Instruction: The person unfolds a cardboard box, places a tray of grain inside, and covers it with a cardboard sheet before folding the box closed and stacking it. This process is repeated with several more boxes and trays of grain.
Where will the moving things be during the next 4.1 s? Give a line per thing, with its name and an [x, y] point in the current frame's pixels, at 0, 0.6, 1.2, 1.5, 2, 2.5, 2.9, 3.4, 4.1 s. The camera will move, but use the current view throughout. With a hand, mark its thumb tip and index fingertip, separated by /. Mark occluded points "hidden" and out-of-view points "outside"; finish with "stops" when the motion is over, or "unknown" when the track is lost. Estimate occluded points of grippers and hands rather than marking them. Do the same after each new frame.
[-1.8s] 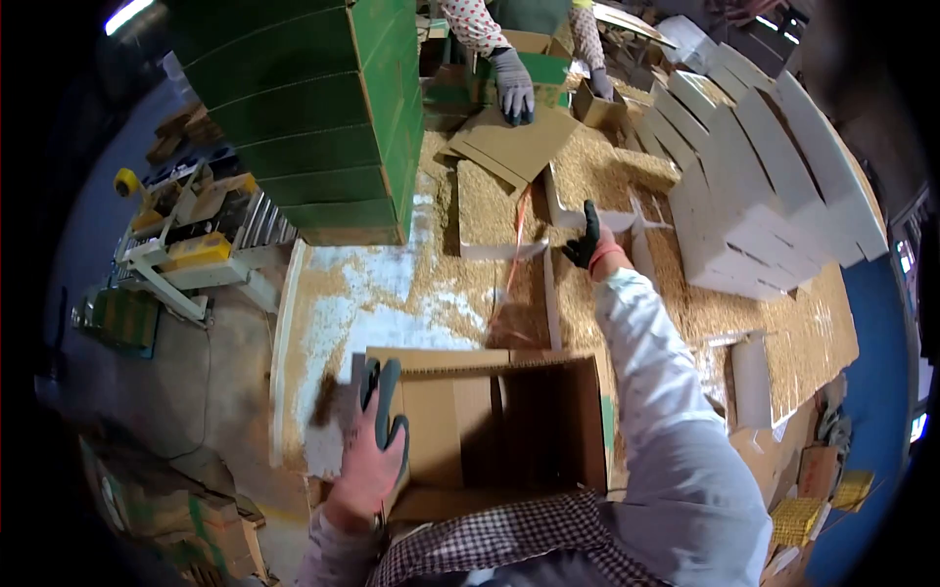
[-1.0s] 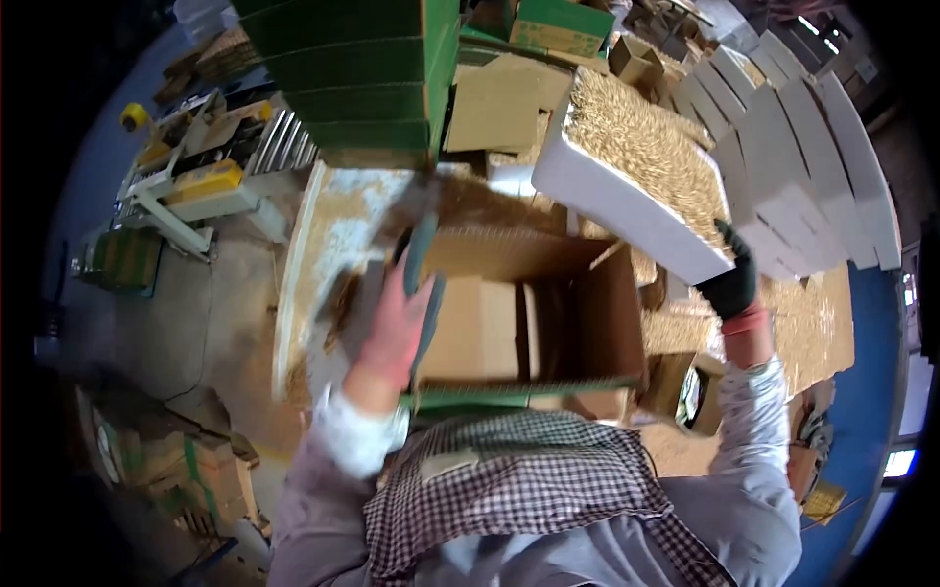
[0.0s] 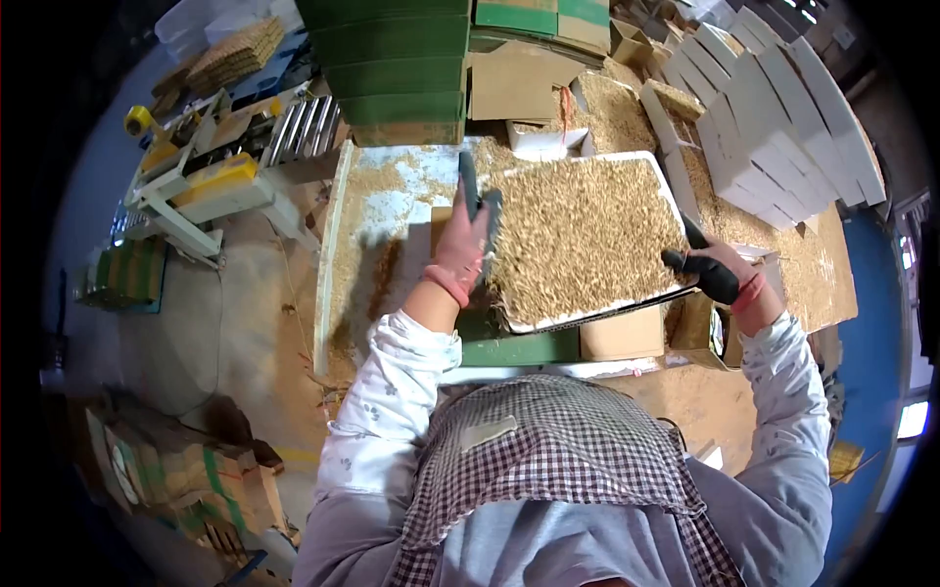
green and brown cardboard box: [587, 317] [587, 317] [587, 317] [587, 317] [587, 317] [550, 260] [379, 151] [390, 162] [390, 162]
green and brown cardboard box: [558, 343] [558, 343] [558, 343] [558, 343] [558, 343] [558, 343] [521, 308] [574, 252] [596, 304]
white tray of grain: [585, 239] [538, 263] [538, 263] [538, 263] hidden hidden hidden hidden hidden
brown cardboard sheet: [511, 87] [557, 68] [503, 28] [570, 57] [391, 161] stops
left hand: [491, 202]/[479, 179] [573, 99]/[541, 70] [488, 45]/[483, 31] [580, 183]/[609, 151] [493, 281]/[482, 200] [446, 266]/[426, 240] [461, 337]/[431, 313] [457, 278]/[406, 241] [620, 297]/[602, 235]
right hand: [680, 267]/[668, 227] [715, 248]/[719, 236] [751, 324]/[753, 316] [703, 270]/[706, 254] [681, 249]/[680, 217] [629, 244]/[635, 208] [455, 150]/[453, 142] [695, 238]/[659, 208] [630, 209]/[632, 148]

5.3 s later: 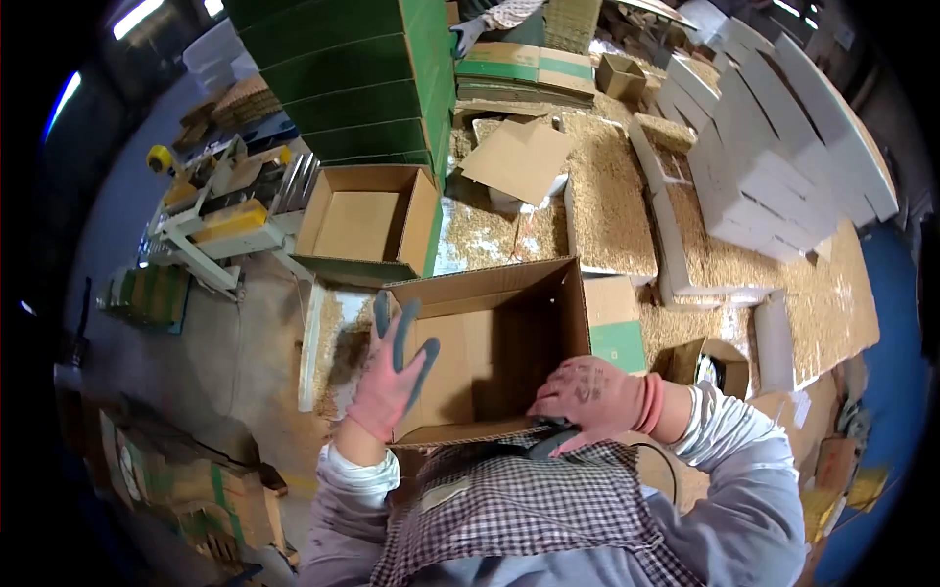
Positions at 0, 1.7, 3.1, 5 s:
green and brown cardboard box: [492, 352] [511, 334] [480, 353] [456, 152]
white tray of grain: [523, 194] [505, 181] [482, 345] hidden
brown cardboard sheet: [519, 158] hidden [479, 131] [334, 195]
red plastic strap: [517, 235] [642, 275] [601, 289] hidden
left hand: [416, 356]/[409, 312] [431, 281]/[433, 248] [479, 121]/[463, 95] [284, 264]/[260, 239]
right hand: [557, 434]/[542, 394] [617, 199]/[601, 183] [703, 382]/[715, 375] [559, 215]/[541, 203]

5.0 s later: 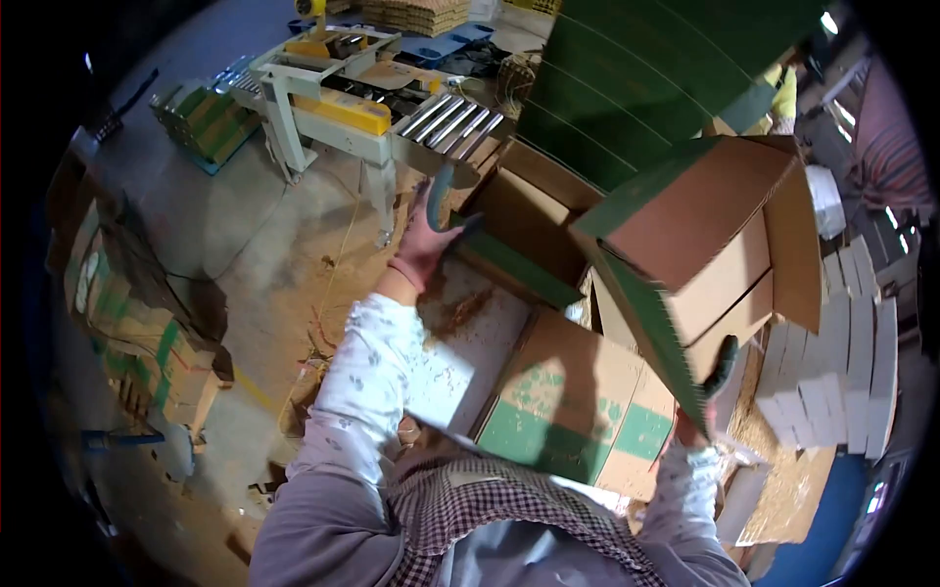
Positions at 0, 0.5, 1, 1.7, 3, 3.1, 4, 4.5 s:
green and brown cardboard box: [705, 264] [541, 205] [550, 198] stops
green and brown cardboard box: [573, 404] [573, 404] [588, 419] [688, 435] [646, 476] [695, 450] [608, 442] [620, 445]
white tray of grain: [706, 323] [706, 323] [706, 323] [706, 323] [706, 323] [706, 323] [702, 315] [703, 347]
left hand: [466, 221]/[456, 177] [450, 244]/[434, 217] [620, 387]/[624, 348] [683, 448]/[724, 425] [662, 433]/[676, 400] [636, 450]/[646, 394] [581, 410]/[596, 376] [630, 363]/[642, 342]
right hand: [722, 352]/[708, 329] [599, 260]/[613, 268] [755, 472]/[757, 460] [742, 522]/[780, 507] [728, 467]/[714, 459] [752, 500]/[748, 480] [705, 374]/[701, 365] [759, 415]/[754, 399]

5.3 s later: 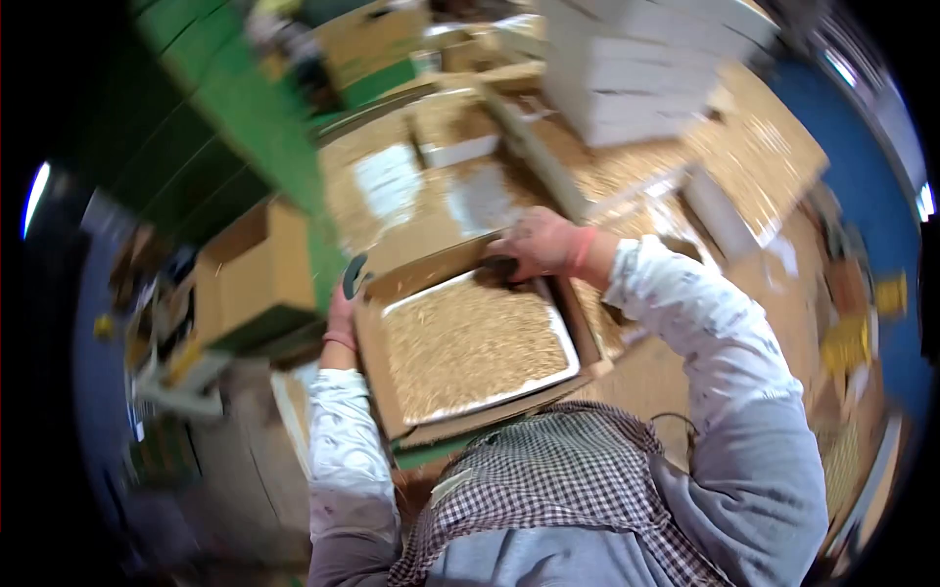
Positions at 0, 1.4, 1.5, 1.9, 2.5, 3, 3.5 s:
green and brown cardboard box: [477, 335] [478, 341] [478, 341] [478, 341] [453, 331] [261, 236] [224, 271]
white tray of grain: [473, 345] [503, 388] [503, 388] hidden hidden hidden hidden
brown cardboard sheet: [419, 235] [483, 308] [474, 347] [472, 341] [211, 286] stops
left hand: [370, 284]/[358, 260] [426, 382]/[452, 356] [448, 409]/[462, 384] [413, 387]/[418, 345] [396, 388]/[364, 349] [247, 353]/[222, 338] [257, 367]/[233, 367]
right hand: [515, 283]/[490, 253] [609, 299]/[609, 276] [604, 305]/[610, 272] [546, 338]/[526, 315] [540, 327]/[545, 298] [313, 225]/[309, 216] [271, 269]/[279, 235]

